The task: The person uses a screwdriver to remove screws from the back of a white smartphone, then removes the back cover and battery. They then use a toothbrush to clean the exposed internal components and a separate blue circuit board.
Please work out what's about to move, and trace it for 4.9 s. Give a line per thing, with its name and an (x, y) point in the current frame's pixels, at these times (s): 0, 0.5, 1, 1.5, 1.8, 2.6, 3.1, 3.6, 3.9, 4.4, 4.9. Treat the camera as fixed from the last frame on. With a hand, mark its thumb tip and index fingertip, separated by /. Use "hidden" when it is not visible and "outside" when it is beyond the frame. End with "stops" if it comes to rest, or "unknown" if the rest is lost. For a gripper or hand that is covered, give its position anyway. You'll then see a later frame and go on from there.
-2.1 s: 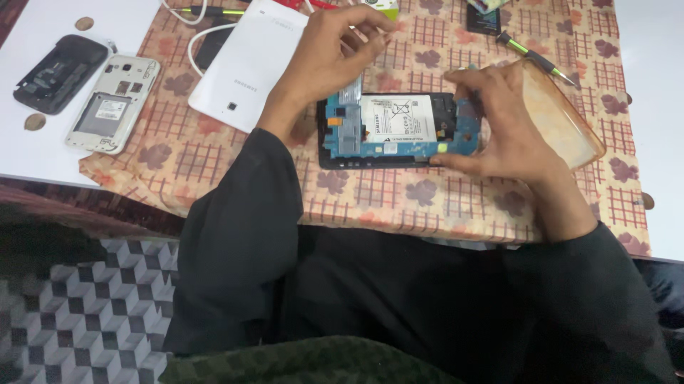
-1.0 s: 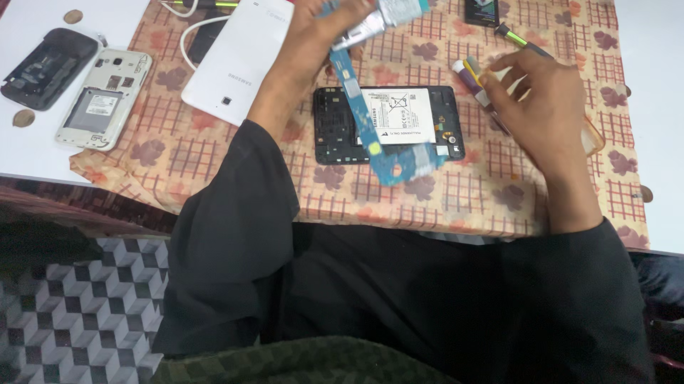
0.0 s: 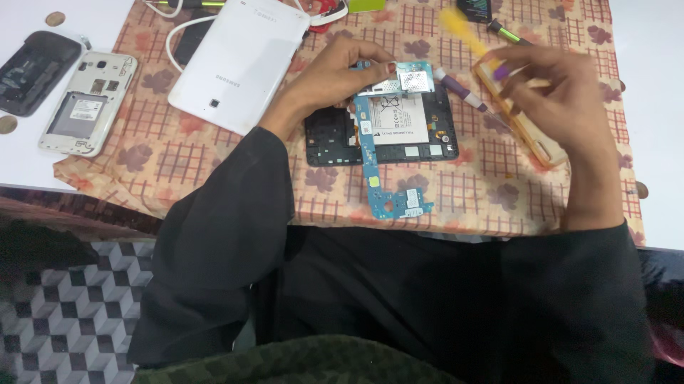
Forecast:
blue circuit board: (366, 107) (368, 102) (369, 103) (374, 104) (376, 103) (370, 86) (347, 75) (339, 78) (349, 91) stops
yellow and purple toothbrush: (494, 64) (450, 83) (439, 90) (438, 89) (447, 83) (445, 86) (441, 81) (446, 65) (439, 81) (430, 83) (434, 71)
left hand: (392, 71)/(396, 64) (389, 58)/(389, 56) (388, 61)/(385, 59) (389, 78)/(385, 49) (391, 78)/(385, 50) (387, 59)/(387, 22) (369, 31)/(367, 26) (341, 2)/(355, 51) (361, 5)/(373, 51) (362, 7)/(377, 50) (359, 8)/(377, 47)
right hand: (512, 86)/(500, 65) (466, 101)/(455, 82) (458, 107)/(444, 84) (456, 103)/(442, 83) (461, 97)/(445, 80) (461, 103)/(444, 83) (457, 96)/(444, 76) (464, 84)/(458, 66) (457, 95)/(449, 79) (448, 98)/(442, 77) (450, 85)/(446, 90)

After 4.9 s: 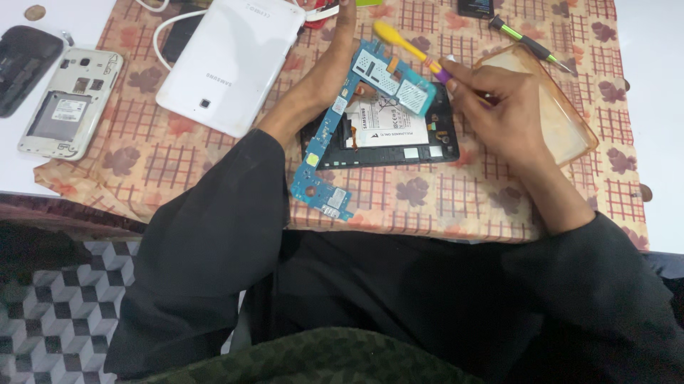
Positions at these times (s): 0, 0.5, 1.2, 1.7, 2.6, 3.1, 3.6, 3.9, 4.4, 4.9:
blue circuit board: (346, 92) (346, 90) (342, 87) (343, 83) (348, 100) (354, 74) (352, 93) (354, 82) (358, 77) (361, 77)
yellow and purple toothbrush: (435, 68) (431, 76) (418, 87) (410, 91) (413, 97) (417, 80) (412, 96) (423, 79) (429, 77) (428, 79)
left hand: (356, 2)/(375, 42) (357, 2)/(382, 40) (355, 2)/(386, 36) (354, 1)/(390, 34) (357, 22)/(377, 29) (338, 10)/(377, 15) (339, 8)/(393, 24) (336, 9)/(388, 16) (336, 0)/(397, 21) (338, 0)/(397, 28)
right hand: (452, 83)/(447, 88) (450, 90)/(445, 70) (438, 98)/(427, 80) (428, 104)/(421, 82) (436, 108)/(433, 102) (441, 95)/(441, 79) (438, 111)/(431, 94) (450, 93)/(446, 79) (454, 90)/(451, 76) (454, 93)/(453, 74)

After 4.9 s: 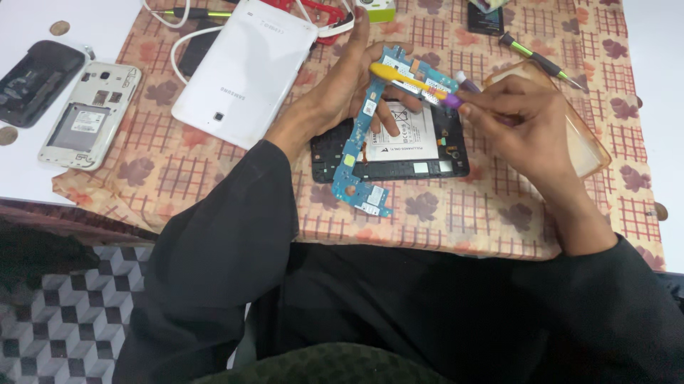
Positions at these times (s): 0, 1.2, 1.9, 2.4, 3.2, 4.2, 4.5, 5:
blue circuit board: (374, 94) (364, 89) (366, 94) (360, 95) (362, 85) (374, 84) (373, 82) (379, 83)
yellow and purple toothbrush: (440, 96) (447, 93) (451, 85) (450, 88) (455, 80) (434, 76) stops
left hand: (355, 22)/(409, 47) (356, 25)/(401, 40) (366, 27)/(404, 51) (364, 29)/(394, 53) (372, 39)/(396, 43) (380, 49)/(364, 18) (367, 32)/(365, 17) (359, 30)/(370, 19)
right hand: (466, 110)/(465, 92) (475, 108)/(470, 103) (477, 101)/(472, 89) (470, 101)/(470, 94) (476, 97)/(474, 82) (461, 110)/(449, 78) stops

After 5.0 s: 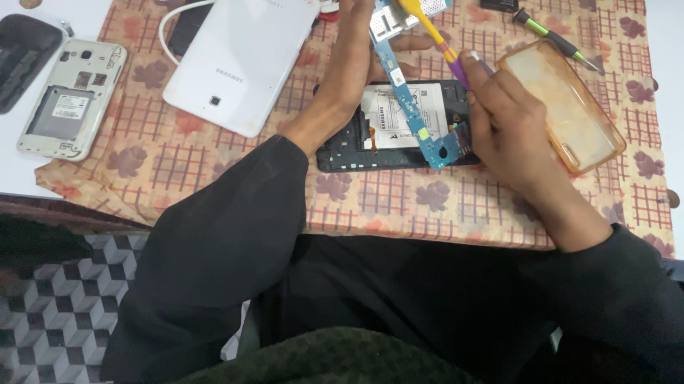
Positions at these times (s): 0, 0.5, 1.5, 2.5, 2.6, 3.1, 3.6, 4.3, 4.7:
blue circuit board: (390, 63) (390, 65) (334, 70) (371, 89) (386, 105) (459, 152) (463, 152) (453, 135) (451, 136)
yellow and purple toothbrush: (450, 55) (439, 65) (467, 66) (546, 23) (561, 22) (565, 104) (563, 187) (542, 167) (543, 167)
opened black tablet body with white battery: (394, 125) (394, 125) (396, 126) (375, 81) (375, 81) (375, 81) (375, 81) (375, 81) (367, 77)
left hand: (373, 2)/outside outside outside (387, 16)/(390, 9) (424, 52)/(427, 38) (473, 126)/(481, 107) (450, 154)/(465, 125) (466, 122)/(459, 111) (433, 113)/(448, 102)
right hand: (479, 94)/(470, 59) (471, 103)/(456, 90) (485, 105)/(484, 136) (544, 64)/(514, 91) (571, 51)/(524, 67) (586, 129)/(573, 107) (606, 208)/(589, 206) (576, 205)/(570, 176) (574, 206)/(567, 174)

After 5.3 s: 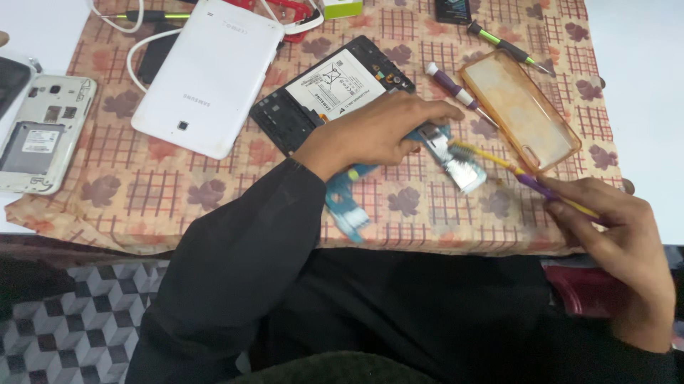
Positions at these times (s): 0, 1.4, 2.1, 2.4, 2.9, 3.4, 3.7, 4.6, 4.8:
blue circuit board: (430, 135) (434, 145) (441, 147) (441, 152) stops
yellow and purple toothbrush: (518, 174) (493, 152) (519, 164) (534, 153) (525, 153) (525, 173) (524, 161) (510, 165) (542, 189)
left hand: (416, 150)/(458, 113) (405, 163)/(479, 90) (410, 158)/(447, 135) (408, 159)/(443, 143) (423, 154)/(443, 143) stops
right hand: (557, 210)/(546, 184) (519, 156)/(525, 147) (557, 165)/(558, 163) (571, 154)/(574, 155) (555, 165)/(563, 158) (560, 171)/(564, 170) (557, 167)/(561, 165) (548, 173)/(552, 167) (567, 181)/(567, 178)

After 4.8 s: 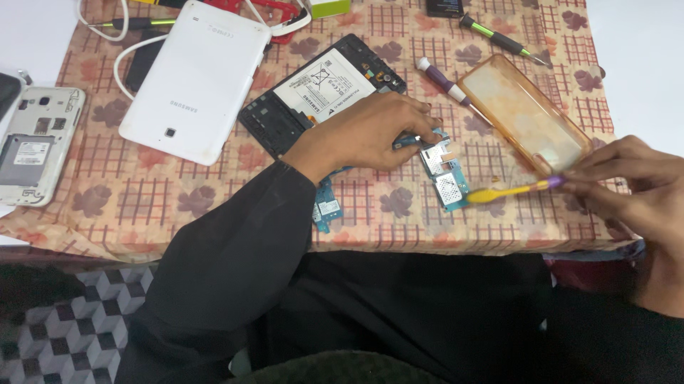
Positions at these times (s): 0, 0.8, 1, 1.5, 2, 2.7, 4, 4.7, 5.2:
blue circuit board: (432, 155) (428, 147) (426, 144) (426, 144) (431, 146) (431, 143) (405, 95) (408, 160) (400, 159)
yellow and purple toothbrush: (540, 186) (520, 169) (488, 160) (492, 174) (500, 174) (486, 150) (588, 217) (461, 155) (481, 149)
left hand: (415, 153)/(433, 141) (412, 150)/(448, 118) (407, 150)/(449, 117) (411, 150)/(447, 118) (393, 153)/(450, 120) (390, 158)/(454, 116) (405, 32)/(384, 1) (405, 122)/(407, 84) (389, 130)/(400, 97)
right hand: (566, 177)/(566, 174) (546, 176)/(556, 172) (518, 172)/(530, 172) (519, 176)/(528, 170) (522, 175)/(530, 171) (523, 168)/(527, 160) (586, 249)/(605, 232) (486, 205)/(489, 170) (503, 210)/(505, 167)

